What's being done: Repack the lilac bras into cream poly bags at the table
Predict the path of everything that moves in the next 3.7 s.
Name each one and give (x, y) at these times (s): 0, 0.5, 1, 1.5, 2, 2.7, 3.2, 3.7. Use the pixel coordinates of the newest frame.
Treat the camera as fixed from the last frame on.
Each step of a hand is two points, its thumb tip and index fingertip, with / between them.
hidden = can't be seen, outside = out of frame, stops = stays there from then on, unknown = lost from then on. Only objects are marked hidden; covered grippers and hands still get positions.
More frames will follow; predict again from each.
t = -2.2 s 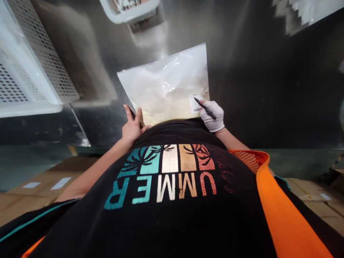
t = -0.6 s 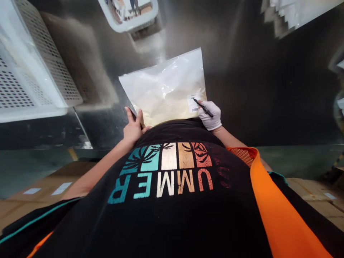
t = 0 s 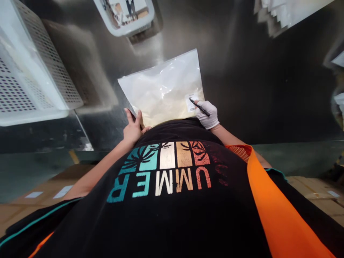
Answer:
cream poly bag with label: (164, 91) (164, 92) (163, 91) (163, 97) (153, 105) stops
black marker pen: (199, 108) (200, 106) (201, 105) (209, 112) (201, 117) (174, 139) (176, 136) (188, 117)
black pen cap: (133, 116) (133, 116) (132, 114) (129, 110) (135, 117) (149, 134) (159, 135) (158, 127)
left hand: (152, 128)/(138, 111) (151, 127)/(138, 110) (151, 127)/(139, 110) (145, 121)/(134, 108) (134, 124)/(134, 122) (154, 139)/(150, 132) (158, 142)/(157, 134) (158, 131)/(155, 127)
right hand: (198, 106)/(192, 102) (198, 105)/(193, 101) (199, 103)/(194, 100) (204, 111)/(201, 108) (193, 117)/(193, 114) (164, 143)/(165, 135) (162, 146)/(166, 138) (178, 118)/(181, 116)

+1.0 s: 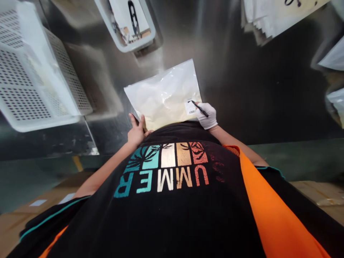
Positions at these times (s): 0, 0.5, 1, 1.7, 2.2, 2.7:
cream poly bag with label: (164, 97) (164, 102) (155, 108) stops
black marker pen: (200, 109) (207, 115) (199, 118) (174, 138) (176, 136) (187, 118)
black pen cap: (136, 120) (133, 115) (139, 121) (152, 135) (161, 136) (160, 129)
left hand: (153, 131)/(142, 116) (147, 126)/(138, 114) (138, 128)/(137, 126) (156, 139)/(153, 133) (160, 142)/(159, 135) (160, 133)/(157, 129)
right hand: (197, 107)/(193, 105) (202, 113)/(199, 111) (191, 118)/(192, 116) (166, 141)/(166, 134) (163, 144)/(167, 138) (177, 119)/(181, 118)

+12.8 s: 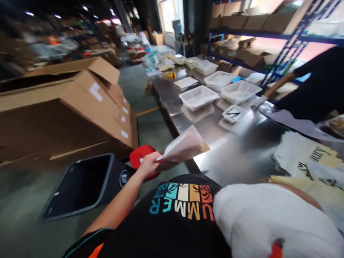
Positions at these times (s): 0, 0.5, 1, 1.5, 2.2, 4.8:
cream poly bag with label: (184, 147) (217, 151) (220, 145) (220, 147) (220, 148) (213, 136)
left hand: (163, 159)/(164, 162) (194, 150)/(196, 153) (199, 129)/(196, 129) (210, 133)/(207, 134) (212, 129)/(208, 131) (214, 128)/(215, 126)

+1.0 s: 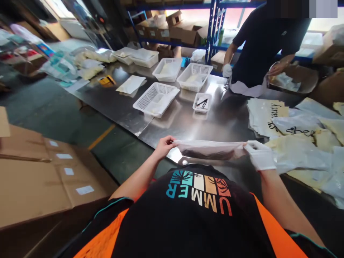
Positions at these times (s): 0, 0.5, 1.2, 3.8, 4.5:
cream poly bag with label: (210, 149) (211, 152) (211, 150) (194, 135) (193, 127)
left hand: (180, 144)/(175, 143) (194, 143)/(191, 144) (195, 138)/(190, 140) (191, 128)/(190, 123) (181, 139)/(176, 143)
right hand: (245, 142)/(243, 145) (191, 142)/(195, 144) (236, 153)/(232, 151) unknown

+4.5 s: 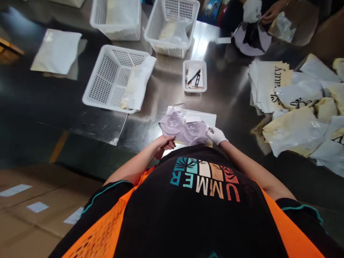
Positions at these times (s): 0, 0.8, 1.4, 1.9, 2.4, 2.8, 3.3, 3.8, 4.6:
lilac bra: (185, 129) (182, 129) (177, 127) (182, 128) stops
left hand: (176, 134)/(172, 140) (172, 123)/(168, 124) (172, 124)/(171, 121) (185, 130)/(180, 129) (188, 126)/(181, 132) (165, 112)/(166, 116) (192, 134)/(189, 129) (192, 132)/(187, 131) (195, 136)/(191, 129)
right hand: (207, 132)/(208, 129) (193, 128)/(194, 123) (179, 132)/(178, 121) (184, 128)/(188, 132) (185, 126)/(190, 132) (190, 134)/(193, 136) (187, 135)/(193, 134) unknown

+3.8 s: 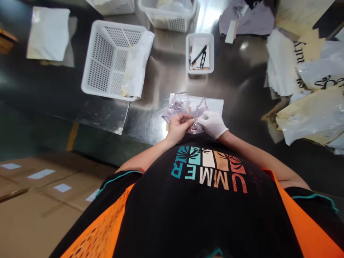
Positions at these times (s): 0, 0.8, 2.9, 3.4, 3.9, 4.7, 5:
lilac bra: (186, 116) (185, 117) (191, 119) (186, 119) (193, 110) (208, 114) (199, 117)
clear plastic bra insert: (187, 113) (188, 118) (242, 83) stops
left hand: (197, 120)/(191, 118) (200, 123)/(196, 116) (169, 117)/(168, 115) (191, 126)/(186, 131) (192, 119)/(188, 114) (193, 126)/(191, 123) (194, 115)/(194, 114)

